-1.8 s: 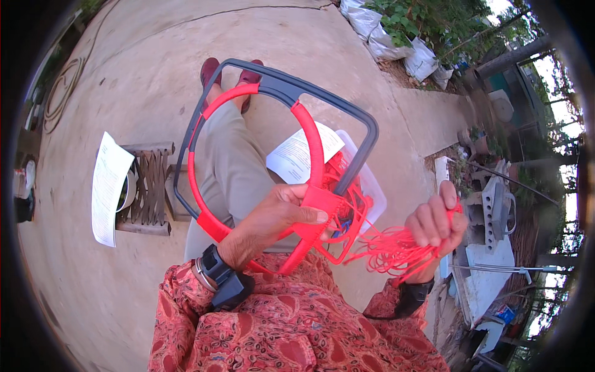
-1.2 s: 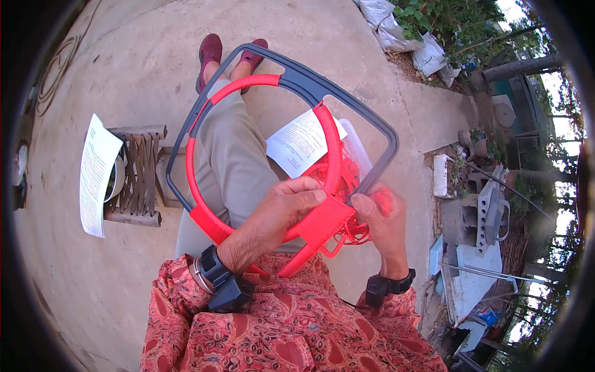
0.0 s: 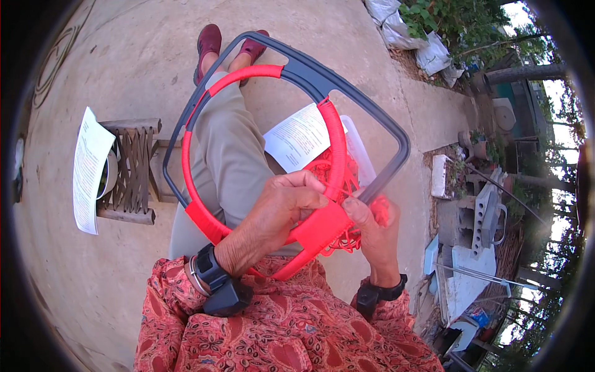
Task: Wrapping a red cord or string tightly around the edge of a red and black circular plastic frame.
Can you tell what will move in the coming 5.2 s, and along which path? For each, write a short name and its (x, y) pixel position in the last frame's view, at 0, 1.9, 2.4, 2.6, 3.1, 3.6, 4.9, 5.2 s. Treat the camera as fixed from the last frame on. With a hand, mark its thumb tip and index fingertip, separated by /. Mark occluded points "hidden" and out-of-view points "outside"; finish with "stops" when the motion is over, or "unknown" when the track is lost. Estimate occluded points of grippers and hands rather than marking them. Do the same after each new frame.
red and black plastic frame: (337, 149) (340, 159) (340, 164) (342, 164) (341, 162) (345, 161) stops
bundle of red cord: (372, 216) (369, 226) (368, 228) (369, 228) (369, 225) (371, 227) (371, 229) (387, 239)
left hand: (324, 197)/(322, 191) (321, 205)/(312, 201) (320, 209)/(312, 204) (319, 210)/(318, 205) (321, 205)/(319, 202) (326, 208)/(324, 205) (326, 210)/(326, 205) (325, 213)/(324, 209)
right hand: (350, 201)/(350, 200) (346, 213)/(347, 211) (346, 216)/(346, 215) (348, 215)/(346, 213) (347, 212)/(347, 209) (343, 213)/(345, 210) (339, 219)/(348, 222) (373, 223)/(381, 221)

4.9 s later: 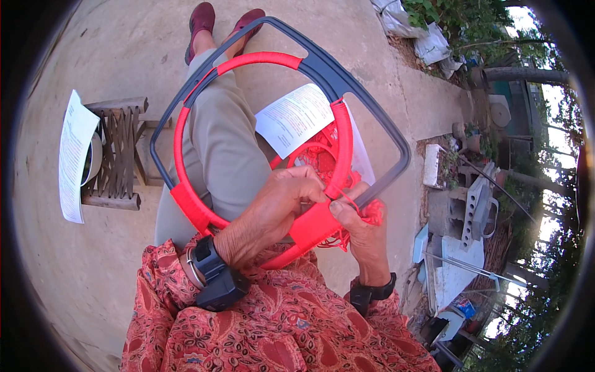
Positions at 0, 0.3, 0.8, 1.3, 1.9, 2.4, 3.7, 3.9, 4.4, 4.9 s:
bundle of red cord: (368, 216) (384, 227) (364, 234) (355, 231) (354, 230) (352, 229) (351, 229) (351, 235) (340, 243) (343, 242)
left hand: (321, 194)/(321, 189) (320, 198)/(320, 193) (323, 201)/(320, 195) (322, 195)/(325, 178) (321, 198)/(326, 192) (324, 196)/(330, 194) (322, 183)/(330, 185) (321, 183)/(329, 187) (325, 183)/(325, 183) (325, 191)/(327, 189)
right hand: (334, 205)/(345, 207) (371, 209)/(378, 208) (344, 213)/(353, 198) (343, 212)/(351, 200) (341, 219)/(349, 209) (339, 221)/(347, 211) (340, 215)/(345, 198) (338, 226)/(342, 201) (335, 231)/(336, 205) (338, 226)/(340, 203)

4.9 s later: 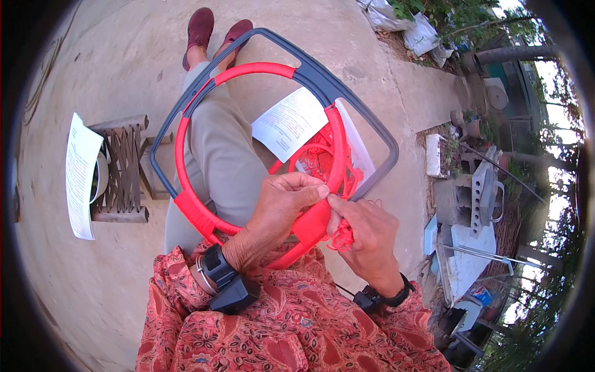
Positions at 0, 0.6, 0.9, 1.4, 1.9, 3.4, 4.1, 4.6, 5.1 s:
red and black plastic frame: (339, 147) (323, 139) (281, 155) (122, 235) (122, 224) (126, 219) (136, 221) (139, 220) (150, 215)
bundle of red cord: (343, 235) (367, 220) (345, 266) (255, 244) (229, 248) (204, 218) (210, 219) (234, 224) (254, 241)
left hand: (322, 187)/(325, 185) (303, 192)/(305, 189) (263, 218)/(272, 209) (172, 271)/(188, 263) (177, 248)/(182, 237) (179, 252)/(181, 246) (187, 259)/(188, 248) (188, 260)/(197, 254) (202, 258)/(206, 249)
right hand: (338, 221)/(337, 198) (348, 216)/(333, 202) (312, 263)/(303, 242) (228, 272)/(219, 268) (208, 266)/(206, 254) (196, 259)/(203, 251) (208, 264)/(214, 259) (216, 258)/(230, 255) (232, 262)/(236, 246)

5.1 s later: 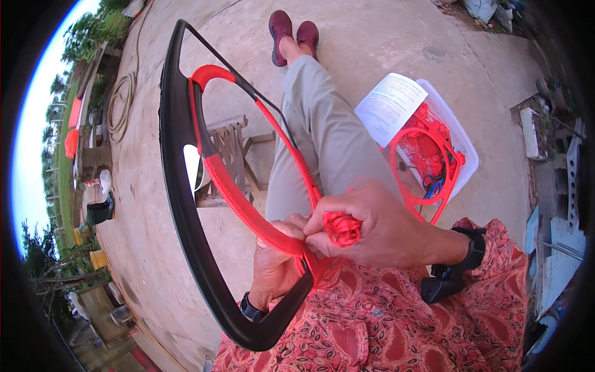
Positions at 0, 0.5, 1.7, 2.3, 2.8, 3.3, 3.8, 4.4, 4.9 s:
red and black plastic frame: (238, 203) (251, 191) (397, 109) (428, 143) (425, 140) (423, 138) (425, 143) (422, 140) (431, 131)
bundle of red cord: (342, 228) (350, 242) (425, 190) (437, 215) (440, 226) (450, 239) (444, 256) (452, 253) (431, 225)
left hand: (290, 244)/(295, 236) (298, 240)/(303, 232) (387, 172)/(384, 163) (412, 177)/(411, 180) (411, 172)/(413, 176) (411, 168)/(414, 173) (412, 174)/(411, 179) (409, 172)/(410, 176) (418, 173)/(420, 176)
right hand: (316, 248)/(323, 232) (329, 254)/(329, 245) (403, 191)/(402, 179) (428, 204)/(423, 199) (432, 215)/(430, 213) (446, 229)/(442, 232) (445, 243)/(443, 253) (446, 243)/(446, 240) (422, 218)/(415, 217)

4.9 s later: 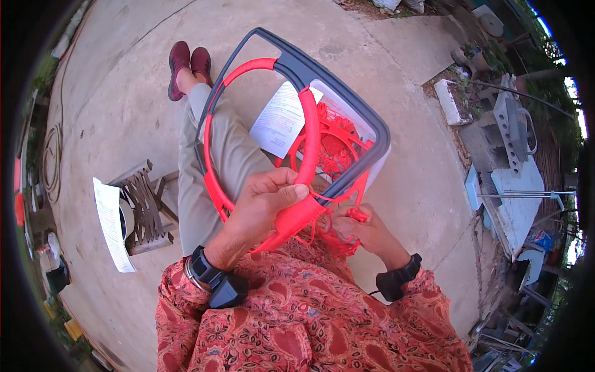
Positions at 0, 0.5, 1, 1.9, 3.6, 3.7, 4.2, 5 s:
red and black plastic frame: (312, 138) (290, 134) (305, 147) (298, 145) (285, 139) (284, 138) (237, 113) (231, 132)
bundle of red cord: (346, 231) (342, 233) (356, 250) (331, 211) (341, 224) (342, 224) (334, 185) (301, 173)
left hand: (306, 187)/(311, 189) (290, 175)/(295, 177) (300, 184)/(305, 187) (294, 179)/(297, 182) (290, 205)/(295, 189) (291, 206)/(295, 190) (282, 174)/(276, 155) (273, 179)/(268, 167)
right hand: (332, 227)/(326, 227) (341, 213)/(347, 227) (363, 237)/(374, 251) (321, 191)/(321, 204) (328, 214)/(338, 227) (328, 216)/(339, 229) (322, 179)/(335, 191) (276, 162)/(285, 164)

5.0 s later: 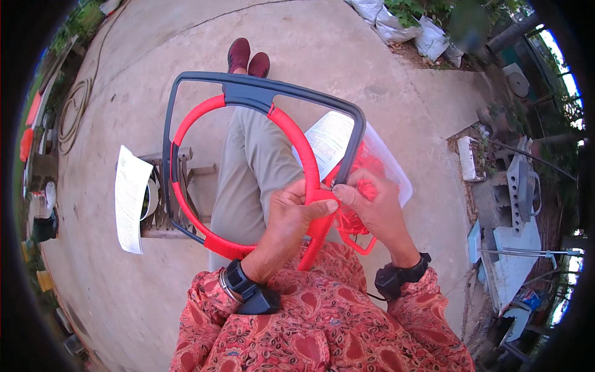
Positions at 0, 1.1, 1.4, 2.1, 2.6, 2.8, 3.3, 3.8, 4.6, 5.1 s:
red and black plastic frame: (304, 151) (309, 157) (306, 156) (302, 150) (300, 146) (303, 147) (303, 145) (304, 142) (310, 146) (275, 145)
bundle of red cord: (359, 203) (359, 226) (359, 225) (405, 188) (327, 160) (327, 162) (320, 166) (322, 163) (350, 173) (409, 235)
left hand: (333, 203)/(330, 191) (323, 193)/(329, 197) (322, 182)/(326, 187) (320, 186)/(328, 189) (322, 188)/(328, 181) (322, 192)/(324, 179) (319, 191)/(323, 174) (319, 184)/(323, 170) (324, 183)/(327, 167) (291, 167)/(293, 154)
right hand: (342, 189)/(345, 192) (357, 205)/(357, 215) (361, 191)/(360, 199) (404, 183)/(398, 167) (336, 179)/(324, 170) (340, 178)/(327, 169) (352, 182)/(349, 166) (388, 173)/(380, 175) (368, 164)/(363, 152) (405, 226)/(406, 222)

